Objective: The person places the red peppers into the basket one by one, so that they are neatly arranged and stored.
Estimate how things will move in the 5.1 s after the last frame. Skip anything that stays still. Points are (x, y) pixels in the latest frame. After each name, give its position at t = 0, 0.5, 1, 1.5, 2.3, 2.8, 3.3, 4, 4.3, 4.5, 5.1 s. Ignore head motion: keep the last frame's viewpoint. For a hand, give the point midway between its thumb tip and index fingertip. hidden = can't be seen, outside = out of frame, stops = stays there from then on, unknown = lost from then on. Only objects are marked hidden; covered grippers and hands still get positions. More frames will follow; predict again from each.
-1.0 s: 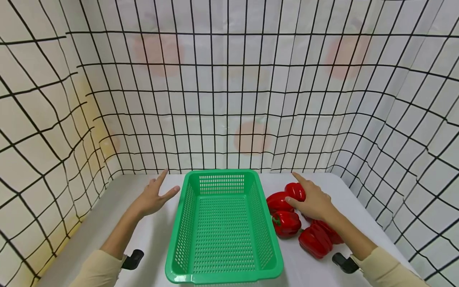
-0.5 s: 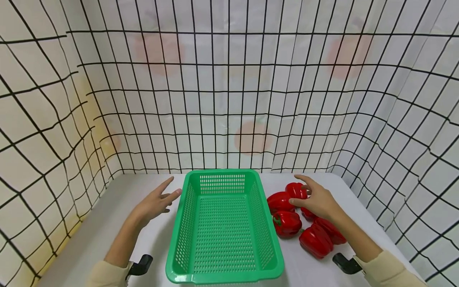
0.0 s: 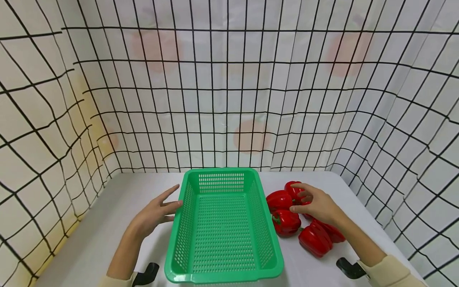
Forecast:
red bell pepper: (286, 222) (286, 222) (286, 222) (286, 222) (284, 220) (284, 220) (285, 220) (285, 215) (286, 206) (286, 198) (277, 179)
right hand: (293, 197) (287, 207) (280, 212) (280, 216) (282, 221) (282, 221) (283, 220) (285, 213) (286, 203) (286, 196) (280, 175)

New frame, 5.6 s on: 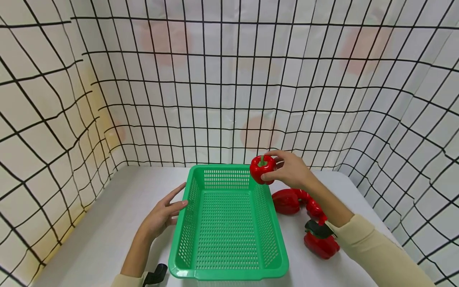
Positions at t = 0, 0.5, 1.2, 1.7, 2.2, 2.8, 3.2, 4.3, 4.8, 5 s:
red bell pepper: (263, 169) (240, 167) (218, 175) (211, 182) (209, 185) (211, 189) stops
right hand: (267, 165) (244, 163) (222, 170) (215, 178) (213, 182) (215, 187) (217, 188) (217, 188) (217, 186) (218, 183)

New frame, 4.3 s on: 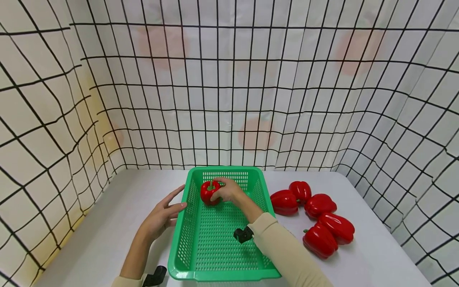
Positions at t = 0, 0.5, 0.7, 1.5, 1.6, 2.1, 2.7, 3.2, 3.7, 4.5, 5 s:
right hand: (216, 189) (216, 187) (217, 185) (232, 172) (235, 171) (260, 170) (284, 178) (312, 189) (337, 203) (345, 226) (343, 228)

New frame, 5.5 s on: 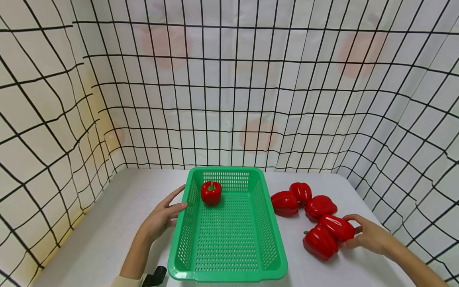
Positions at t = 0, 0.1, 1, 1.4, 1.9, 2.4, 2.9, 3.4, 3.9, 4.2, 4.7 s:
long red bell pepper: (337, 228) (337, 228) (338, 219) (328, 209) (317, 202) (304, 197) (290, 188) (274, 180) (255, 176) (243, 175) (231, 176)
right hand: (344, 231) (343, 230) (345, 218) (337, 209) (323, 202) (309, 194) (297, 182) (281, 171) (257, 166) (243, 165) (229, 168)

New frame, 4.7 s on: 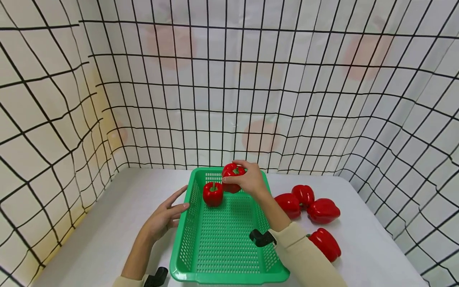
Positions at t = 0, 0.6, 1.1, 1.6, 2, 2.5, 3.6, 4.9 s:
long red bell pepper: (234, 177) (236, 186) (237, 190) stops
right hand: (232, 169) (233, 179) (235, 183) (236, 185) (237, 185) (237, 186) (242, 179) (284, 189)

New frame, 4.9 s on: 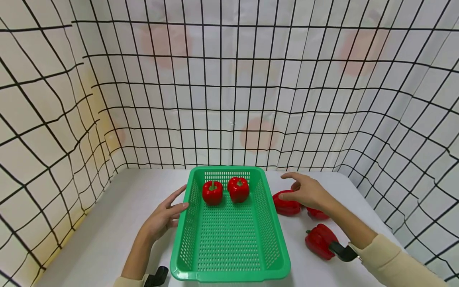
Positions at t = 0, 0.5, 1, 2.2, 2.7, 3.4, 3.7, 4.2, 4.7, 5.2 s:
red bell pepper: (322, 242) (322, 242) (322, 242) (323, 242) (322, 241) (320, 239) (318, 234) (312, 217) (306, 205) (294, 196)
right hand: (282, 187) (297, 203) (310, 221) (318, 234) (316, 236) (315, 234) (315, 230) (311, 215) (306, 204) (294, 192)

